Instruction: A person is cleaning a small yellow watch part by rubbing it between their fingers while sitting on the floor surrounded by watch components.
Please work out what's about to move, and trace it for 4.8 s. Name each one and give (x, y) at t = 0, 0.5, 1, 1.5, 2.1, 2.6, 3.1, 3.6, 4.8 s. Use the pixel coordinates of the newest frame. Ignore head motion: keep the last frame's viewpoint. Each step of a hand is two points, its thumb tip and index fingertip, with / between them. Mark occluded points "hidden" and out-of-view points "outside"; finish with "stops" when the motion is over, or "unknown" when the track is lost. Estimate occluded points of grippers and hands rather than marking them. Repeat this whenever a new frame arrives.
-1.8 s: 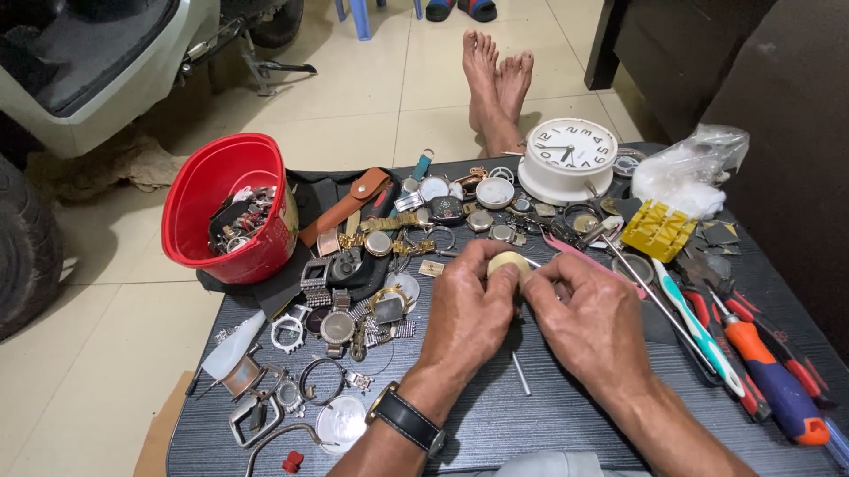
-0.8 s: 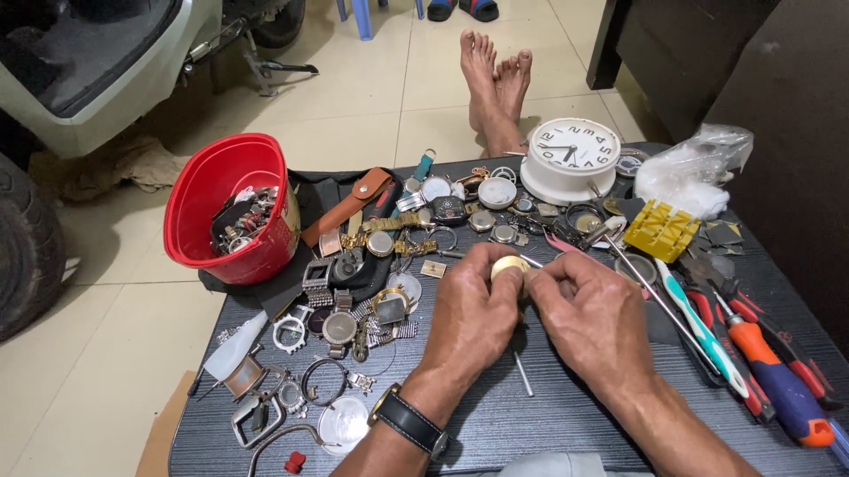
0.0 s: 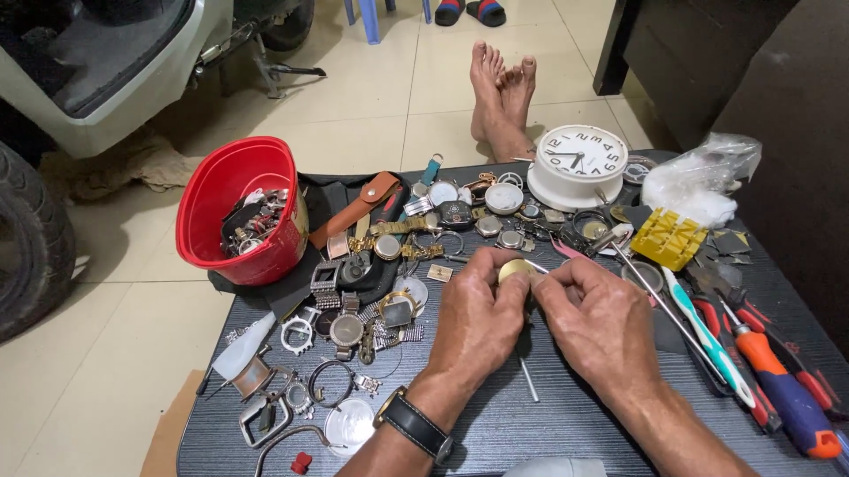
round yellow watch dial: (516, 272) (518, 270) (514, 274) (513, 276) (513, 280) (512, 280) (493, 262) (472, 277) (436, 261)
left hand: (519, 280)/(523, 265) (519, 278)/(516, 255) (518, 279)/(516, 260) (513, 277)/(511, 257) (514, 277)/(514, 260) (513, 275)/(513, 260) (505, 269)/(490, 244) (475, 281)/(477, 258) (438, 257)/(439, 239)
right hand: (543, 286)/(546, 294) (547, 285)/(543, 291) (545, 289)/(543, 298) (537, 294)/(541, 307) (541, 292)/(542, 303) (545, 292)/(544, 301) (572, 279)/(573, 257) (560, 294)/(566, 257) (458, 331)/(457, 267)

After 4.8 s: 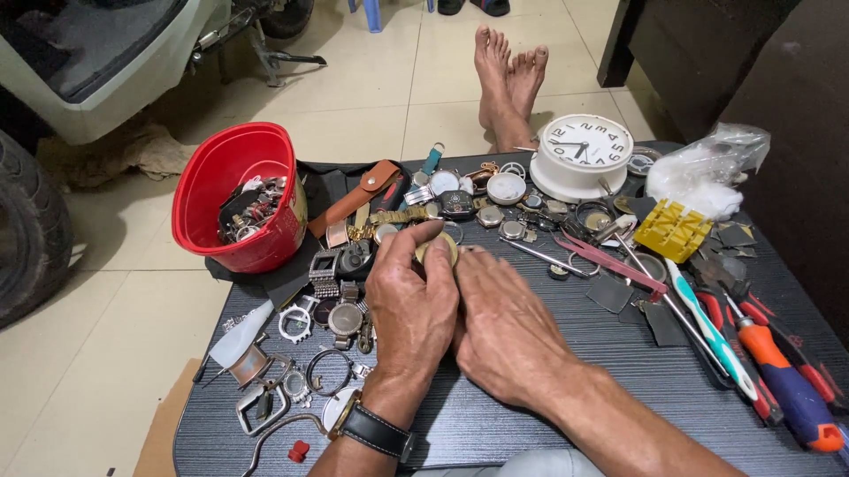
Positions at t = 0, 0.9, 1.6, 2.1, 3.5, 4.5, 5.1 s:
round yellow watch dial: (438, 250) (478, 277) hidden hidden hidden (445, 279) (445, 279)
left hand: (440, 246)/(440, 229) (497, 289)/(480, 258) (485, 276)/(472, 258) (508, 225)/(503, 212) (503, 239)/(506, 243) (522, 231)/(523, 234) (500, 238)/(509, 222)
right hand: (460, 322)/(459, 257) (521, 310)/(539, 255) (534, 307)/(524, 291) (537, 301)/(529, 287) (537, 300)/(534, 290) (562, 294)/(562, 281) (544, 297)/(541, 287)

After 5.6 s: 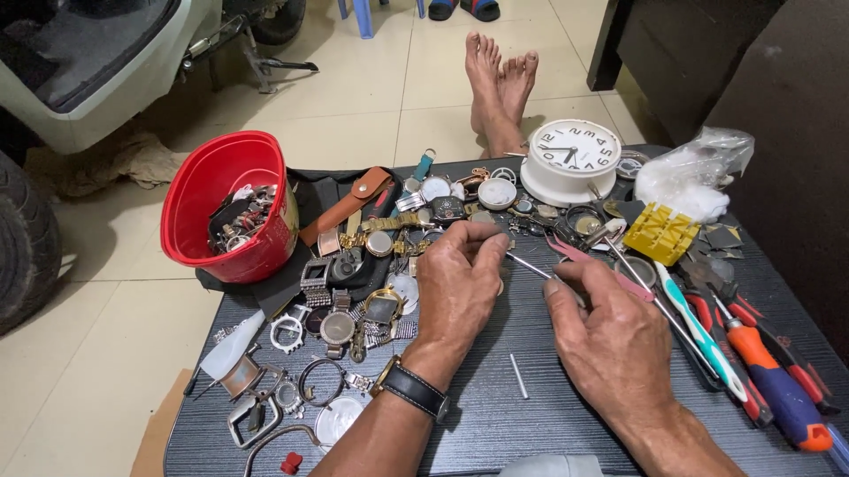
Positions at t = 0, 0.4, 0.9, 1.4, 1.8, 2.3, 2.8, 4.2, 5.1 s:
left hand: (503, 243)/(502, 240) (502, 240)/(505, 240) (512, 242)/(509, 252) (538, 260)/(530, 274) (534, 257)/(528, 270) (532, 257)/(529, 275) (562, 302)/(548, 307) (523, 257)/(520, 271) (514, 246)/(513, 245)
right hand: (555, 291)/(562, 274) (571, 293)/(573, 284) (555, 307)/(554, 306) (553, 278)/(553, 268) (550, 275)/(557, 274) (563, 267)/(568, 264) (577, 263)/(583, 260) (553, 278)/(553, 264) (553, 278)/(554, 276)

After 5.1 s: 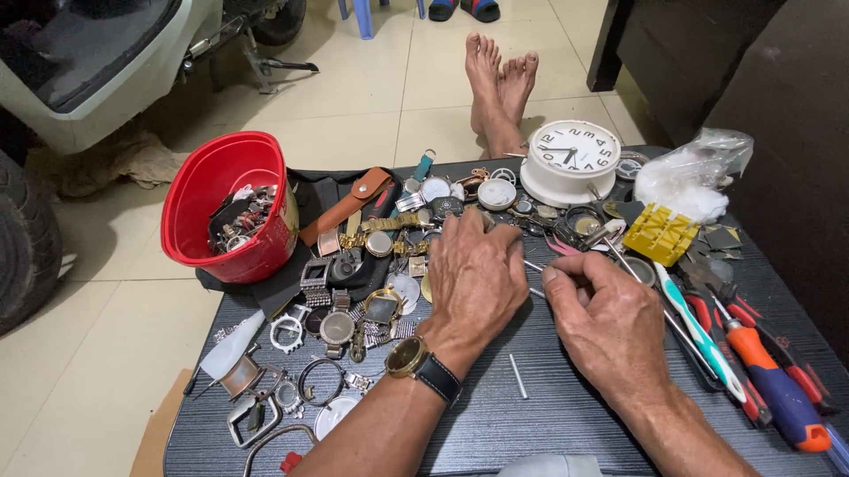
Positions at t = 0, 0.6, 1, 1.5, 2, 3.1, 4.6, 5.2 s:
round yellow watch dial: (427, 286) (427, 286) (427, 286) (427, 286) hidden hidden (476, 264) (493, 272)
left hand: (513, 247)/(512, 246) (532, 233)/(532, 221) (523, 230)/(531, 222) (524, 233)/(531, 229) (471, 255)/(472, 247) (499, 275)/(492, 278) (477, 265)/(475, 254) (486, 267)/(489, 252)
right hand: (553, 279)/(554, 276) (554, 277)/(555, 276) (556, 273)/(557, 269) (553, 273)/(554, 272) (551, 251)/(545, 251) (537, 299)/(540, 277) (520, 311)/(523, 304) (520, 295)/(520, 304)

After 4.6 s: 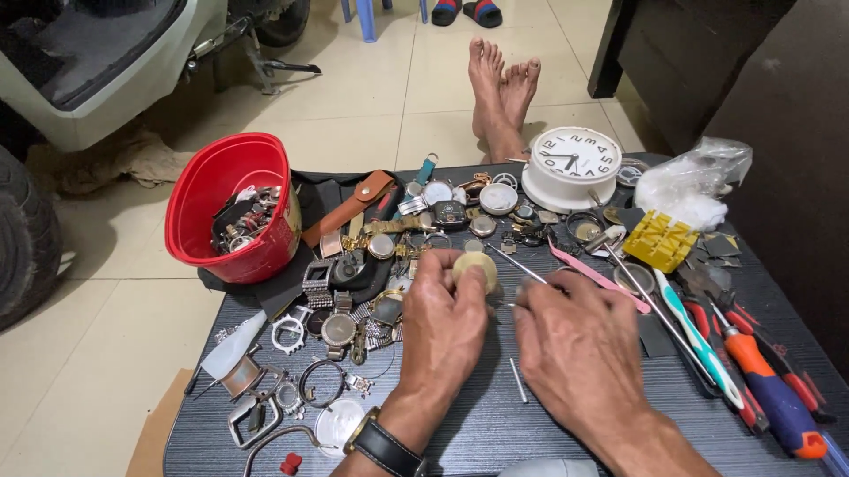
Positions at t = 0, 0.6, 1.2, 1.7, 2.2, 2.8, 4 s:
round yellow watch dial: (475, 272) (492, 279) stops
left hand: (476, 272)/(473, 262) (485, 274)/(487, 260) (488, 277)/(493, 260) (489, 278)/(494, 260) (490, 275)/(497, 258) (494, 280)/(495, 257) (491, 283)/(499, 261)
right hand: (519, 318)/(521, 310) (518, 302)/(519, 311) stops

